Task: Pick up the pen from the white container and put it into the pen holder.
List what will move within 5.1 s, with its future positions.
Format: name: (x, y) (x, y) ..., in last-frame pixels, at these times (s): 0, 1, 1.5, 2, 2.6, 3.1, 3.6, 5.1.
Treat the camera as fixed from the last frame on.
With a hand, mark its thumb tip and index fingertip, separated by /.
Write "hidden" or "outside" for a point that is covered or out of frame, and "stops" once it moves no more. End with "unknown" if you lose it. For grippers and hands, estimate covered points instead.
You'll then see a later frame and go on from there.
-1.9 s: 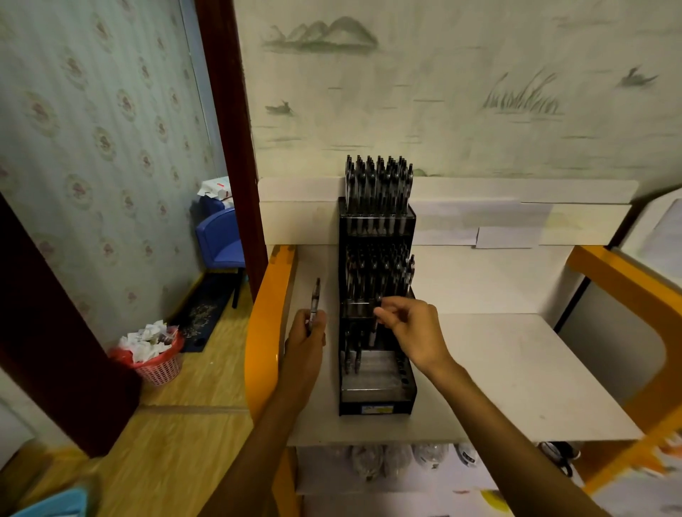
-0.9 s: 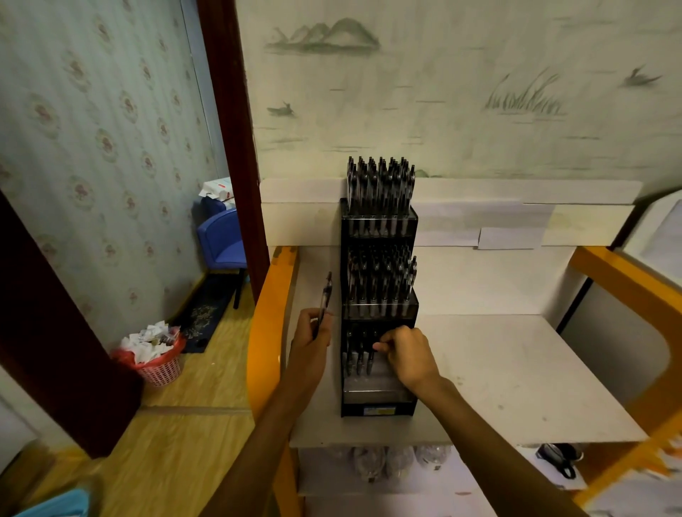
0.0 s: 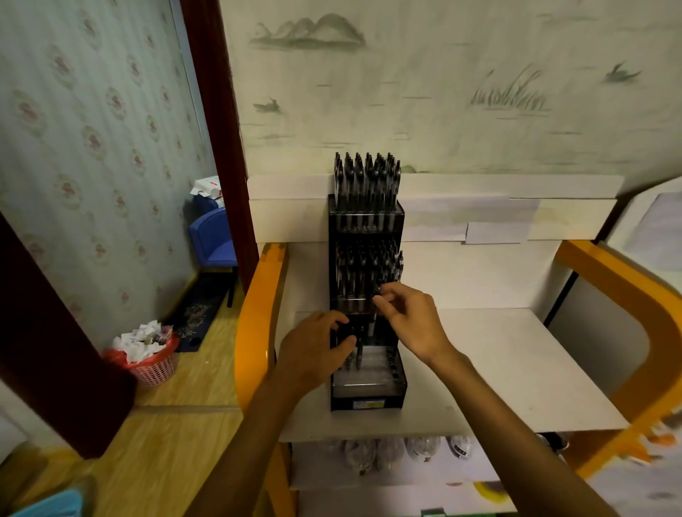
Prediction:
black and clear pen: (374, 313) (371, 348) hidden hidden hidden hidden hidden hidden
left hand: (353, 335)/(348, 320) (353, 338)/(350, 319) (431, 336)/(431, 317) (654, 370)/(646, 341) outside outside outside outside
right hand: (377, 298)/(375, 294) (377, 333)/(382, 342) (448, 333)/(446, 319) outside/(680, 360) outside outside outside outside

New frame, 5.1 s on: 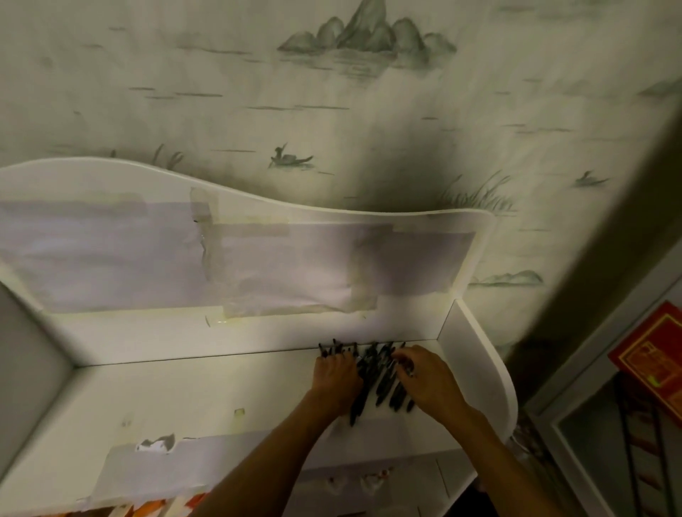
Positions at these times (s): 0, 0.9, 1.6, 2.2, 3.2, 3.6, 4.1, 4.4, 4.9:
bunch of black pens: (339, 352) (332, 359) (340, 354) (352, 356) (269, 344) (269, 344) (265, 343) (275, 352) (247, 336)
left hand: (351, 378)/(344, 367) (340, 364)/(323, 376) (352, 368)/(336, 377) (360, 372)/(349, 365) (282, 350)/(277, 359) (290, 336)/(282, 333) (291, 348)/(281, 344) (292, 360)/(284, 354) (271, 330)/(267, 348)
right hand: (397, 365)/(392, 353) (384, 363)/(378, 355) (393, 366)/(385, 355) (385, 361)/(380, 353) (344, 349)/(339, 342) (338, 350)/(332, 342) stops

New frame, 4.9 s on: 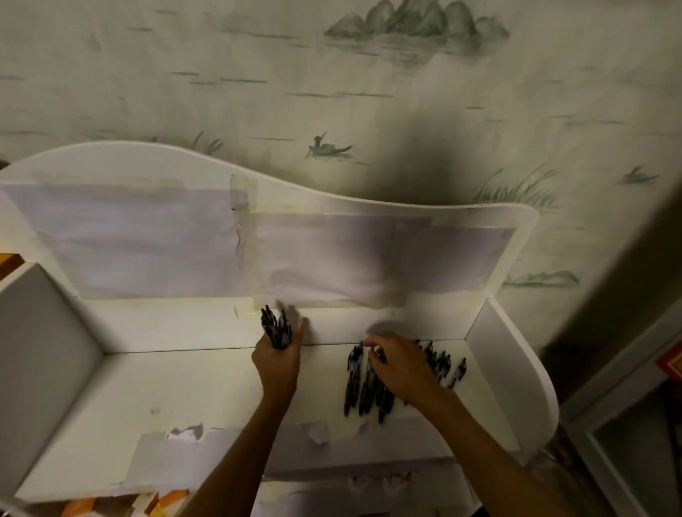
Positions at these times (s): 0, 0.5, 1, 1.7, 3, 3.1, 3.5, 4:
bunch of black pens: (276, 328) (283, 353) (281, 342) (144, 313) outside outside outside outside
left hand: (301, 323)/(296, 341) (299, 352)/(290, 365) (294, 349)/(294, 358) (167, 330)/(164, 347) outside outside outside outside
right hand: (369, 348)/(364, 340) (368, 348)/(363, 341) (364, 346)/(358, 338) (227, 311)/(218, 299) outside outside outside outside

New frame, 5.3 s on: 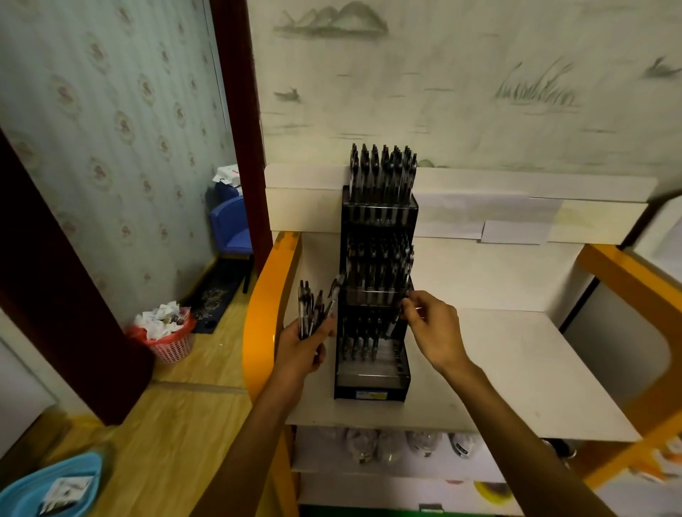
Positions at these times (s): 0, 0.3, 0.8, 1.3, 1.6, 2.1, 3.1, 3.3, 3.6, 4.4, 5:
bunch of black pens: (311, 312) (310, 310) (321, 309) (325, 312) (334, 314) (321, 312) (325, 314) (329, 318) (334, 318) (323, 313) (319, 307)
black and clear pen: (397, 314) (393, 331) (387, 343) hidden hidden hidden hidden hidden hidden hidden hidden
black and clear pen: (329, 301) (342, 299) (353, 298) (369, 309) (372, 315) (412, 311) (402, 338) (400, 341) hidden hidden hidden
black and clear pen: hidden hidden hidden hidden hidden hidden hidden hidden (344, 323) (358, 322) (348, 331)
left hand: (328, 321)/(332, 331) (331, 318)/(333, 318) (337, 321)/(342, 317) (351, 327)/(350, 320) (364, 332)/(360, 321) (333, 332)/(334, 338) (334, 322)/(341, 327) (334, 330)/(341, 336) (339, 328)/(347, 336) (322, 321)/(332, 334) (318, 318)/(328, 321)
right hand: (407, 299)/(403, 295) (399, 313)/(395, 315) (392, 326)/(393, 333) (384, 302)/(380, 302) (393, 293)/(385, 298) (420, 299)/(416, 294) (407, 326)/(402, 326) (404, 327)/(405, 339) (380, 318)/(376, 316) (373, 301)/(370, 298) (353, 317)/(354, 308)

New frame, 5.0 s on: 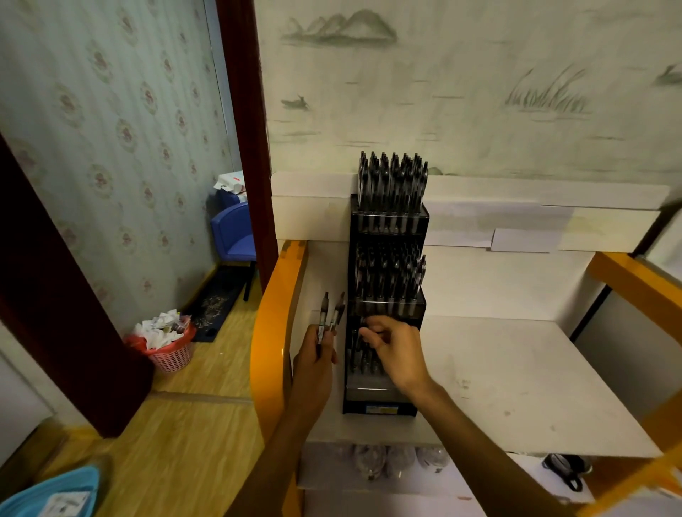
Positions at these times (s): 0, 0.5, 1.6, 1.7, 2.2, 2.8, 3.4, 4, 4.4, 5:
black and clear pen: (358, 343) (355, 360) hidden hidden hidden hidden hidden hidden hidden hidden
black and clear pen: (337, 314) (339, 316) (374, 335) (371, 339) (367, 353) (364, 361) hidden hidden hidden hidden
black and clear pen: (323, 318) (323, 318) (332, 322) (332, 322) (334, 318) (344, 324) (372, 333) (381, 340) (377, 349) (387, 360)
left hand: (327, 331)/(337, 334) (329, 332)/(338, 337) (333, 333)/(340, 338) (332, 333)/(336, 340) (330, 334)/(335, 342) (338, 336)/(350, 339) (366, 344)/(373, 345) (356, 337)/(354, 319) (353, 337)/(351, 318) (378, 338)/(376, 317)
right hand: (362, 329)/(363, 319) (352, 344)/(360, 354) (378, 319)/(378, 310) (377, 324)/(376, 313) (371, 338)/(371, 340) (372, 350)/(370, 355) (381, 322)/(377, 320) (385, 326)/(386, 317) (383, 335)/(383, 331) (389, 348)/(390, 340)

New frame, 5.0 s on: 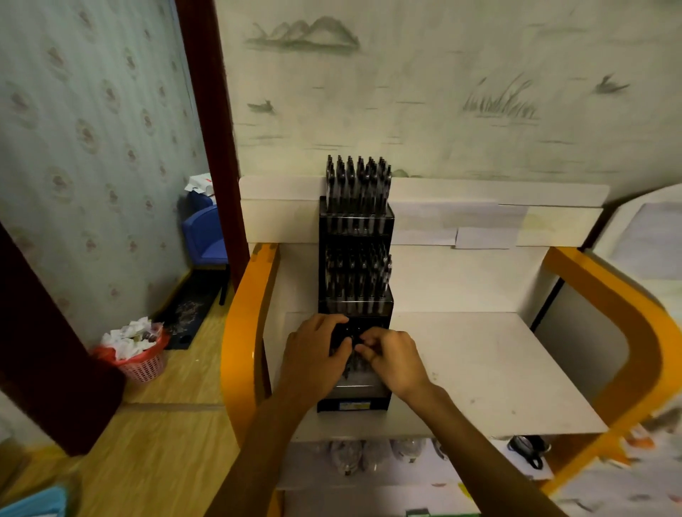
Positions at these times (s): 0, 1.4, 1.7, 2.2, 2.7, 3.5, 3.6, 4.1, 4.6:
left hand: (347, 336)/(345, 316) outside outside outside outside outside outside outside outside
right hand: (359, 345)/(360, 338) outside outside outside outside outside outside outside outside

